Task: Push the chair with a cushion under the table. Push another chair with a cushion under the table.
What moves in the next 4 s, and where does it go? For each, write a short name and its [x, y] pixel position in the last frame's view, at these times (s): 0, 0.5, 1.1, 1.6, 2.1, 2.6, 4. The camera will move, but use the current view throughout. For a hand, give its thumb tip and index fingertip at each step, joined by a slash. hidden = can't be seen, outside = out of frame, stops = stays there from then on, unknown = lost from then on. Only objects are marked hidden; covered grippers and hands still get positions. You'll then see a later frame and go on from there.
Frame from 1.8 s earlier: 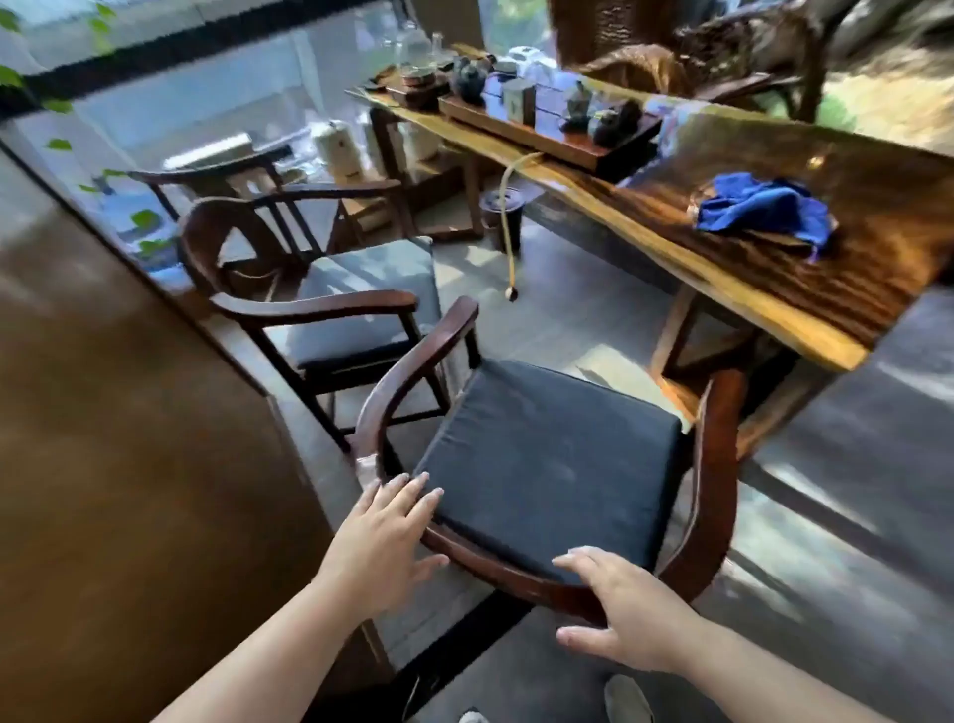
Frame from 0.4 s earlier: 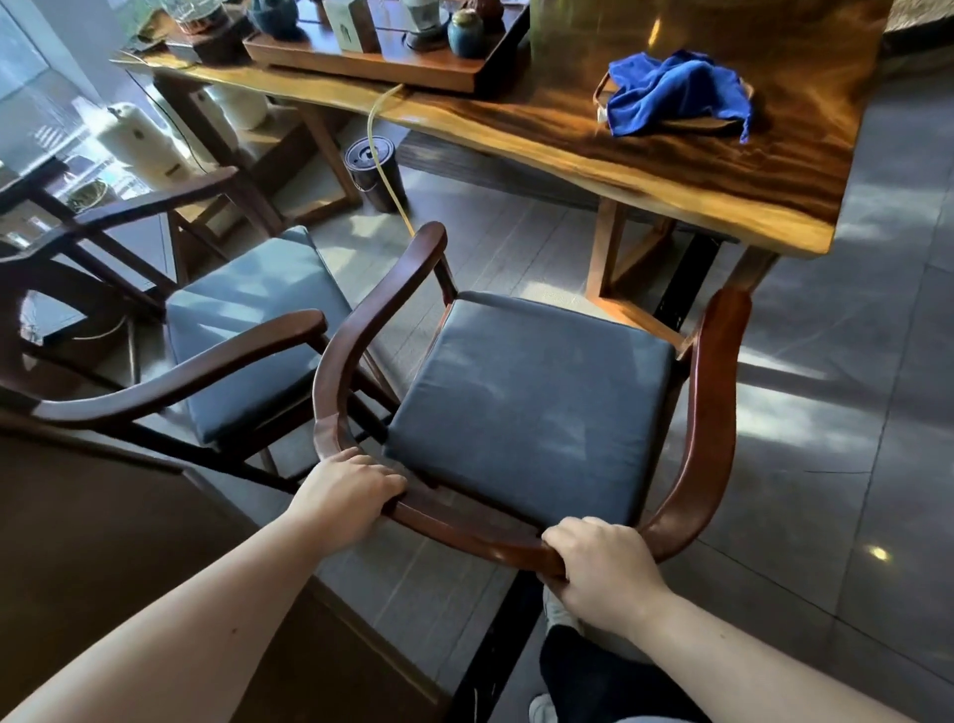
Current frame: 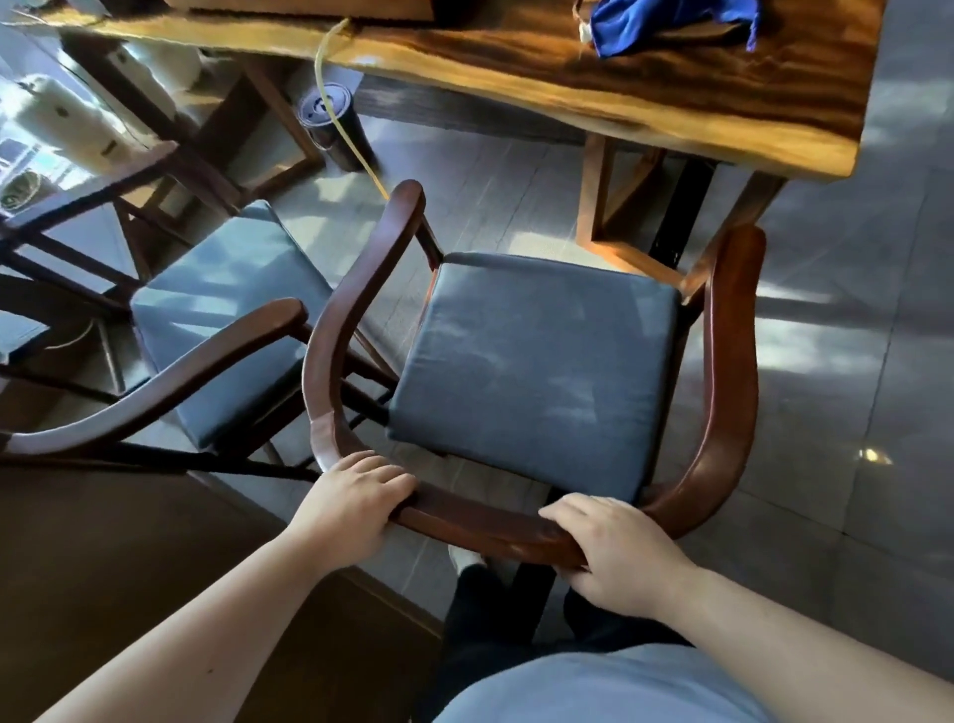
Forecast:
wooden armchair with blue cushion: [534, 376] [528, 373] [552, 336] [585, 314] [583, 306] [575, 292] [575, 292]
left hand: [397, 525]/[422, 491] [397, 508]/[407, 494] [416, 424]/[414, 398] [491, 397]/[483, 372] [489, 378]/[483, 351] [469, 370]/[469, 308] [150, 404]/[124, 361]
right hand: [558, 558]/[537, 513] [548, 574]/[530, 528] [534, 474]/[537, 445] [612, 431]/[608, 419] [601, 406]/[602, 393] [582, 410]/[588, 365] [198, 369]/[177, 327]

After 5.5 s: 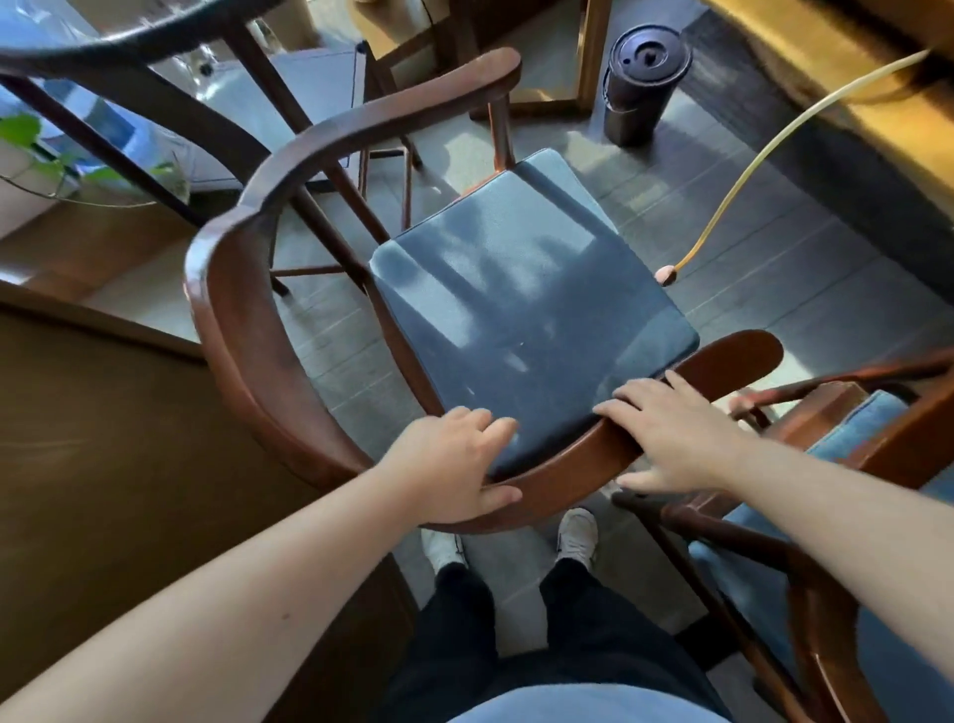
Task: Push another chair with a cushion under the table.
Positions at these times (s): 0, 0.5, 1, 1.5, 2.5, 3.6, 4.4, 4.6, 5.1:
wooden armchair with blue cushion: [525, 313] [518, 311] [517, 309] [569, 293] [567, 271] [604, 288] [632, 284] [630, 268] [677, 300]
left hand: [521, 489]/[512, 421] [246, 442]/[281, 389] [275, 385]/[278, 373] [381, 383]/[380, 361] [347, 283]/[347, 270] [395, 307]/[403, 280] [444, 306]/[451, 275] [440, 281]/[451, 252] [431, 294]/[475, 240]
right hand: [614, 482]/[596, 408] [308, 504]/[353, 424] [370, 516]/[400, 481] [492, 490]/[510, 461] [420, 396]/[446, 382] [461, 395]/[492, 389] [524, 393]/[551, 386] [503, 369]/[538, 362] [460, 359]/[528, 309]

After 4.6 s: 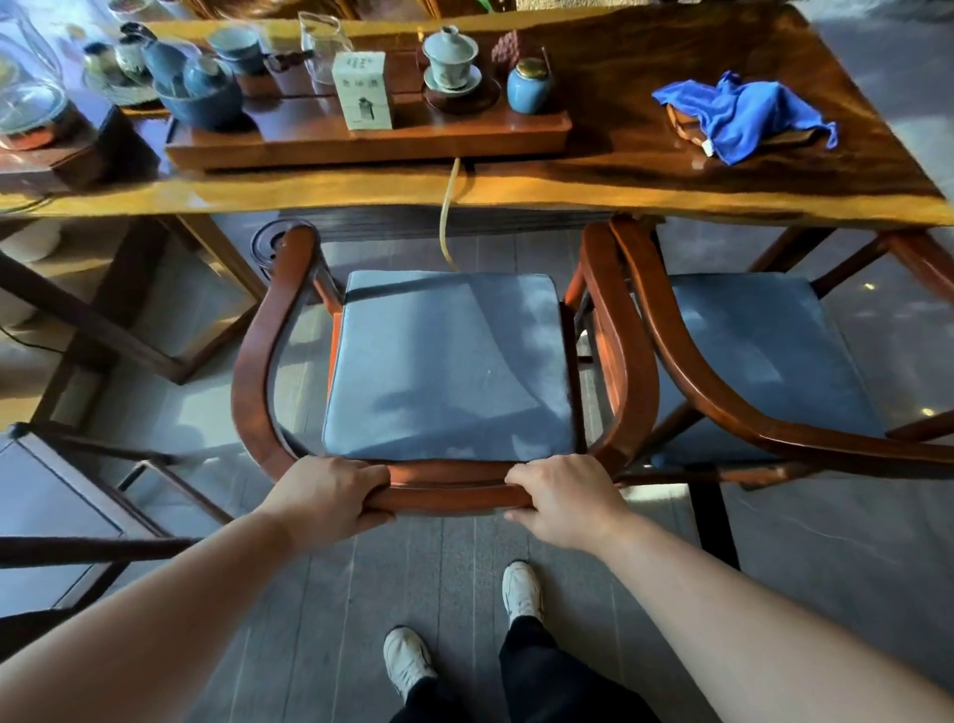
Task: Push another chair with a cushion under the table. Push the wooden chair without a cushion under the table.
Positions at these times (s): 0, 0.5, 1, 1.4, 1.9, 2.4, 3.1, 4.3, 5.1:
wooden armchair with blue cushion: [450, 370] [470, 355] stops
wooden chair without cushion: [52, 537] [52, 537] [52, 537] [52, 537] [52, 537] outside outside outside outside
left hand: [391, 513]/[374, 486] [398, 529]/[386, 461] [242, 589]/[185, 532] outside outside outside outside outside outside
right hand: [501, 513]/[509, 483] [482, 540]/[468, 461] [309, 540]/[254, 470] [116, 601]/[40, 545] outside outside outside outside outside

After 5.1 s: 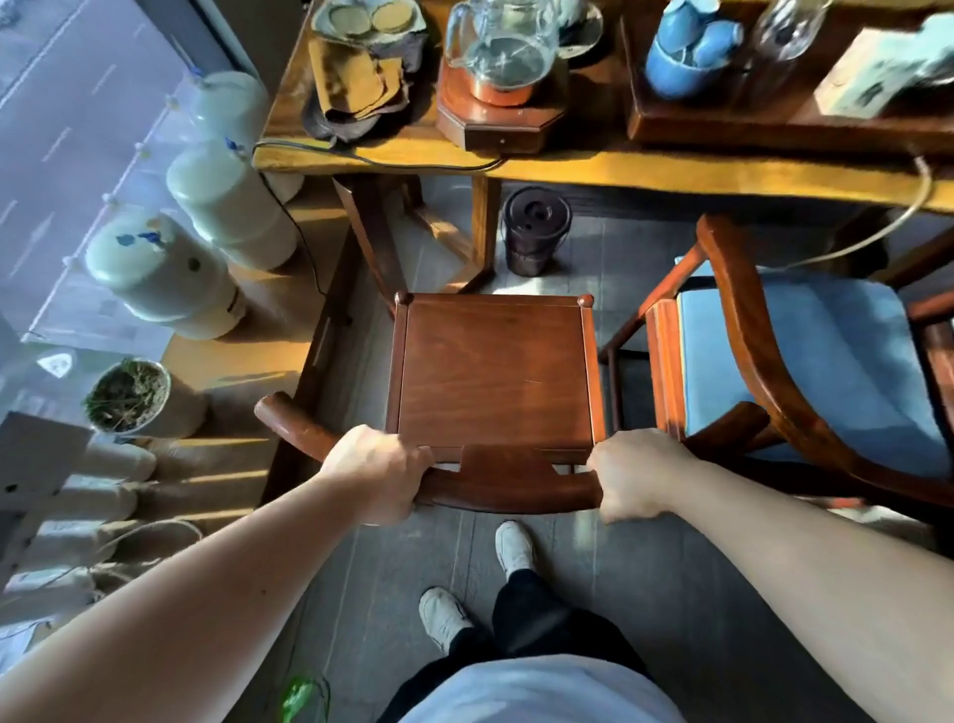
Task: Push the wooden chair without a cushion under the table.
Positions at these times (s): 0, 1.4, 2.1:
wooden chair without cushion: [493, 382] [555, 343] [549, 347]
left hand: [409, 487]/[417, 468] [462, 411]/[468, 408] [510, 421]/[509, 352]
right hand: [606, 513]/[614, 499] [643, 471]/[656, 448] [606, 463]/[603, 380]

